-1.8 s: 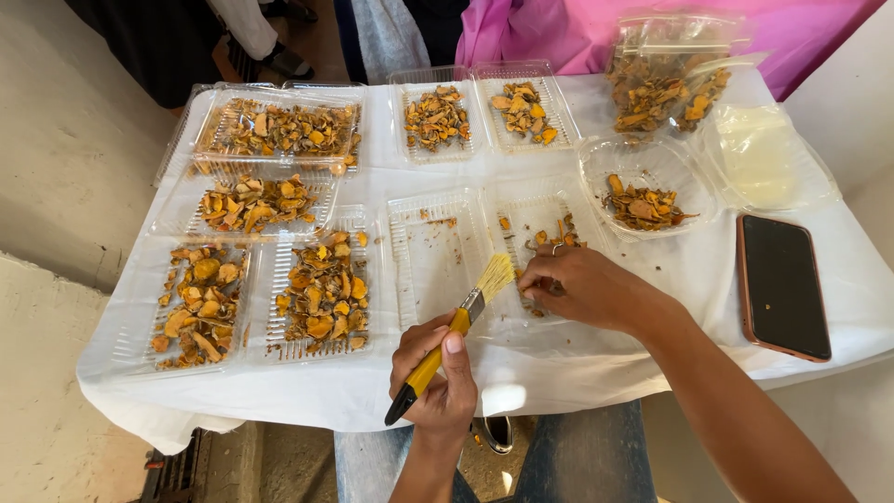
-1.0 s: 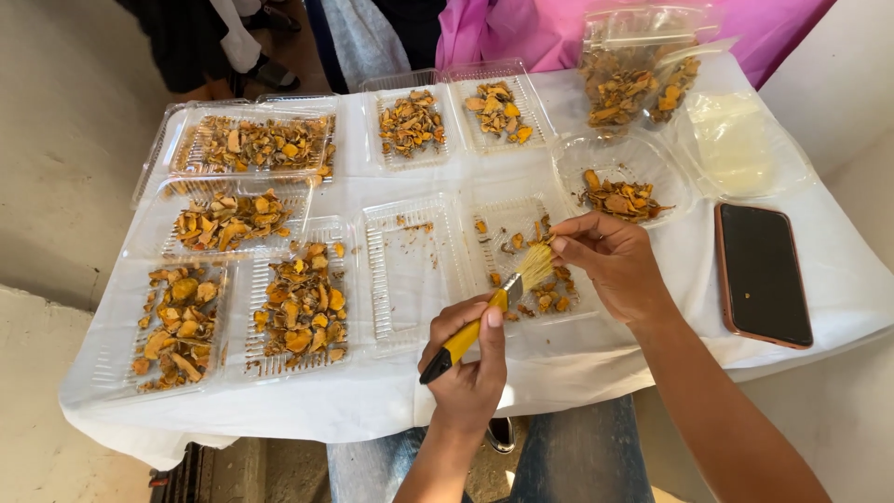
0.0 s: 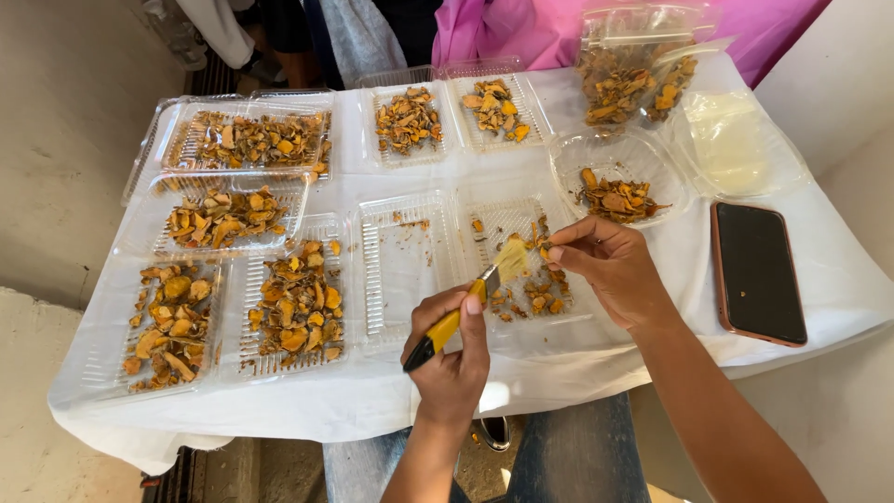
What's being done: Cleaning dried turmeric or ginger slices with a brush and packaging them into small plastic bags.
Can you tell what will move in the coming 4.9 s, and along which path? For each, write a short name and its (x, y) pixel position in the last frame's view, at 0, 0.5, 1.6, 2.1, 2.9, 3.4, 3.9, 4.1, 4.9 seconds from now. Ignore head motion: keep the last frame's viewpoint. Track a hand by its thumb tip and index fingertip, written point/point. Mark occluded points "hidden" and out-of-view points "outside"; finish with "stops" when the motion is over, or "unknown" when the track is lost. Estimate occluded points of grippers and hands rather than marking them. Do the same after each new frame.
yellow-handled paintbrush: (468, 302) (460, 313) (463, 318) (497, 311) (460, 319) (463, 344) (475, 320) (508, 303) (469, 320)
small dried turmeric slice: (545, 250) (628, 189) hidden hidden hidden hidden hidden hidden hidden
small dried turmeric slice: hidden hidden (519, 236) (533, 235) (638, 190) hidden hidden hidden hidden
small dried turmeric slice: hidden hidden hidden hidden hidden hidden (538, 228) (545, 228) (613, 186)
left hand: (475, 308)/(465, 297) (469, 322)/(456, 312) (473, 331)/(455, 322) (507, 323)/(496, 311) (469, 329)/(459, 312) (474, 356)/(459, 343) (482, 332)/(470, 321) (517, 315)/(509, 305) (479, 331)/(466, 321)
right hand: (552, 254)/(553, 242) (633, 193)/(640, 184) (528, 238)/(524, 236) (534, 245)/(533, 229) (643, 183)/(642, 185) (554, 237)/(558, 245) (544, 235)/(542, 230) (550, 232)/(552, 227) (622, 188)/(634, 185)

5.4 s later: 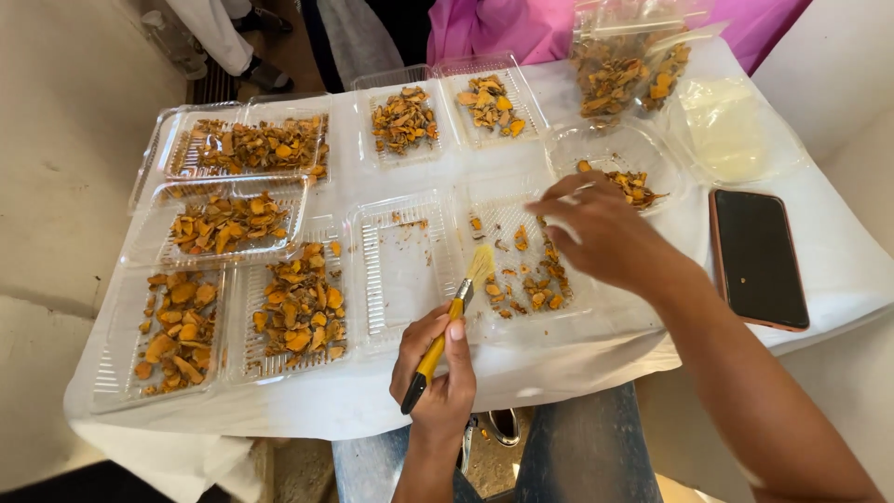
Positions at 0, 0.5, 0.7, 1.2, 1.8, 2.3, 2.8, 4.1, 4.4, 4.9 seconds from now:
yellow-handled paintbrush: (451, 321) (443, 328) (445, 328) (464, 311) (490, 310) (474, 316) (447, 322) (494, 304) (506, 306) (484, 311)
small dried turmeric slice: hidden hidden hidden (519, 242) (539, 236) (565, 211) hidden hidden hidden hidden
small dried turmeric slice: hidden hidden hidden hidden hidden hidden hidden (548, 235) (550, 227) (617, 159)
left hand: (458, 331)/(446, 319) (450, 337)/(439, 327) (453, 338)/(441, 325) (471, 325)/(458, 311) (498, 321)/(485, 307) (483, 325)/(471, 311) (456, 328)/(443, 320) (503, 315)/(493, 303) (518, 320)/(506, 309) (494, 324)/(481, 313)
right hand: (550, 229)/(527, 207) (531, 255)/(526, 247) (520, 255)/(517, 250) (525, 248)/(521, 239) (546, 243)/(537, 235) (572, 219)/(576, 221) (522, 271)/(516, 244) (556, 240)/(550, 236) (560, 230)/(559, 227) (630, 160)/(635, 156)

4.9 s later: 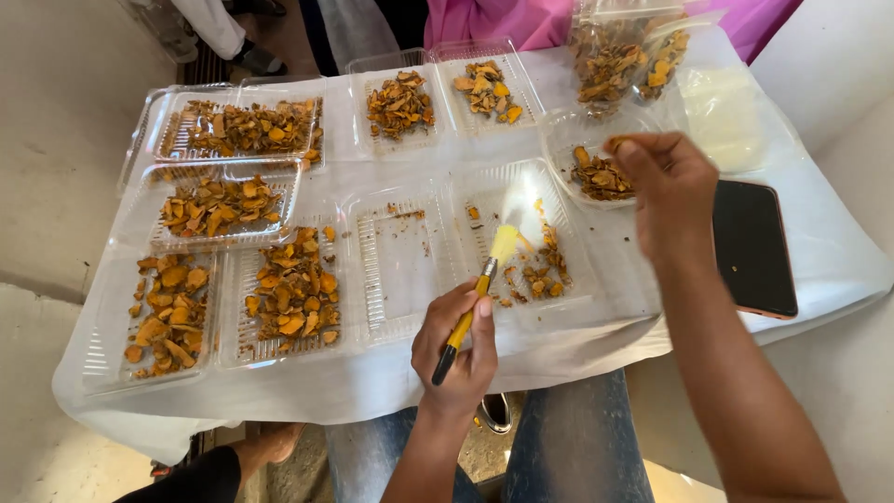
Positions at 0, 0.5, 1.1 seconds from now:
right hand: (625, 146)/(630, 143) (552, 254)/(555, 212) (551, 252)/(569, 258)

